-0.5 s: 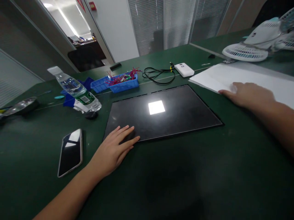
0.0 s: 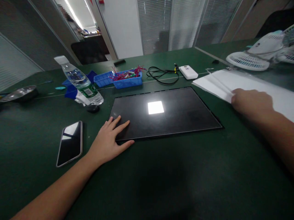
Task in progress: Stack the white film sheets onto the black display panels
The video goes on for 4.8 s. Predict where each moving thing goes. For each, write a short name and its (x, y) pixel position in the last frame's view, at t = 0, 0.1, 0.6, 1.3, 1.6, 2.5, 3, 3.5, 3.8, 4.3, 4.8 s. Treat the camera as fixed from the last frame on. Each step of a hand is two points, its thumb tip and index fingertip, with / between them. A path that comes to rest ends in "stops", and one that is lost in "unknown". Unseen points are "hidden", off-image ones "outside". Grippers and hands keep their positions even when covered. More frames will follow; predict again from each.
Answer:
translucent white film sheet: (248, 89) (248, 87) (213, 56) (180, 107) (178, 110) (166, 111) (160, 112) stops
glossy white film sheet: hidden hidden (257, 95) (257, 95) (257, 95) (257, 95) (257, 95) (257, 95) (257, 95) (257, 95) (254, 88)
left hand: (133, 141)/(128, 122) (133, 141)/(129, 121) (133, 139)/(126, 116) (133, 139)/(120, 115) (133, 139)/(122, 116) (130, 133)/(126, 125) (117, 129)/(122, 122) (120, 128)/(120, 121) (123, 129)/(120, 121) (133, 140)/(123, 120) (133, 139)/(123, 120)
right hand: (234, 98)/(236, 96) (237, 96)/(240, 92) (208, 100)/(201, 88) (189, 123)/(182, 121) (186, 127)/(179, 125) (188, 126)/(179, 119) (197, 113)/(193, 112) (197, 114)/(192, 113) (212, 96)/(210, 94) (221, 96)/(232, 94) unknown

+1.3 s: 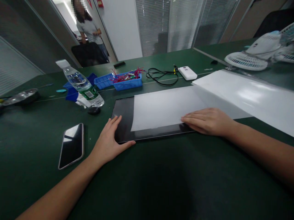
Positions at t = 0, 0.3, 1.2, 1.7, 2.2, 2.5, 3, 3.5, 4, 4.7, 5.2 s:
translucent white film sheet: (179, 108) (177, 110) (166, 112) (160, 113) stops
glossy white film sheet: (250, 96) (250, 96) (250, 96) (250, 96) (250, 96) (250, 96) (250, 96) (248, 89) (246, 82) (180, 111) (181, 112)
left hand: (134, 140)/(121, 116) (134, 140)/(123, 118) (131, 135)/(127, 127) (118, 131)/(123, 123) (120, 130)/(121, 122) (123, 130)/(120, 123) (133, 141)/(123, 121) stops
right hand: (189, 124)/(181, 122) (186, 127)/(178, 126) (188, 126)/(179, 120) (197, 114)/(192, 113) (196, 114)/(192, 114) (211, 96)/(209, 95) (220, 97)/(231, 94) unknown

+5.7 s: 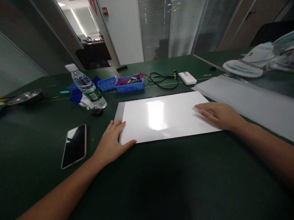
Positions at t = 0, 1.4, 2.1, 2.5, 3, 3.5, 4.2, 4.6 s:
translucent white film sheet: (253, 100) (253, 100) (253, 100) (253, 100) (253, 100) (253, 100) (252, 95) (236, 81)
left hand: (135, 140)/(124, 123) (126, 134)/(125, 124) (124, 133)/(125, 123) (124, 135)/(125, 123) (127, 134)/(125, 124) stops
right hand: (199, 112)/(194, 109) (203, 105)/(201, 102) (200, 108)/(195, 106) (199, 110)/(195, 107) (199, 111)/(193, 108) (217, 101)/(223, 93) (229, 101)/(234, 104) (237, 92)/(240, 88)

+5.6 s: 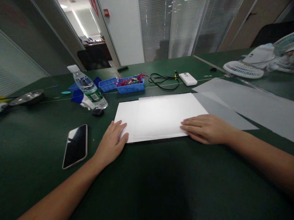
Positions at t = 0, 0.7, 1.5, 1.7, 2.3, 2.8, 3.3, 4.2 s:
translucent white film sheet: (186, 114) (176, 116) (165, 116) (165, 116) (162, 117) (162, 117) (124, 114) (124, 114)
left hand: (127, 134)/(126, 126) (129, 135)/(126, 126) (128, 135)/(126, 125) (126, 134)/(125, 124) (120, 137)/(125, 125) (126, 133)/(126, 125) (129, 134)/(126, 125) (129, 134)/(126, 125)
right hand: (189, 132)/(180, 130) (186, 136)/(173, 131) (192, 118)/(189, 115) (192, 119)/(187, 115) (192, 124)/(184, 119) (192, 124)/(184, 119) (198, 118)/(190, 113) (235, 99)/(236, 97)

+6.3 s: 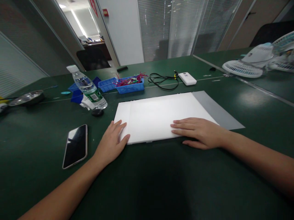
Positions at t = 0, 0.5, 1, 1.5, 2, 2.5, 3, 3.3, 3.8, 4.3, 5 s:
translucent white film sheet: (177, 116) (175, 115) (171, 115) (168, 116) (167, 116) (165, 116) (163, 116) (162, 117) (162, 117) (161, 117) (165, 114)
left hand: (129, 135)/(126, 125) (125, 134)/(129, 127) (126, 134)/(126, 125) (122, 134)/(126, 125) (123, 133)/(127, 124) (126, 132)/(128, 125) (119, 136)/(126, 125) (118, 138)/(127, 126) (122, 133)/(126, 125) stops
right hand: (185, 141)/(172, 133) (188, 135)/(176, 128) (188, 134)/(176, 127) (188, 134)/(176, 127) (188, 134)/(176, 128) (188, 134)/(176, 127) (188, 133)/(177, 127) (188, 134)/(176, 127) (196, 115)/(190, 108) (199, 110)/(201, 109) (216, 99)/(206, 98)

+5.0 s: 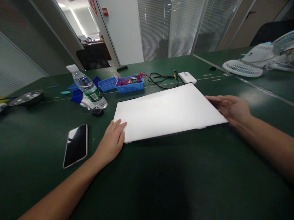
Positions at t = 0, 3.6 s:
black display panel: (170, 134) (194, 165)
translucent white film sheet: (165, 114) (202, 136)
left hand: (123, 132)/(126, 124) (145, 142)/(148, 140)
right hand: (216, 98)/(206, 98) (263, 157)/(249, 157)

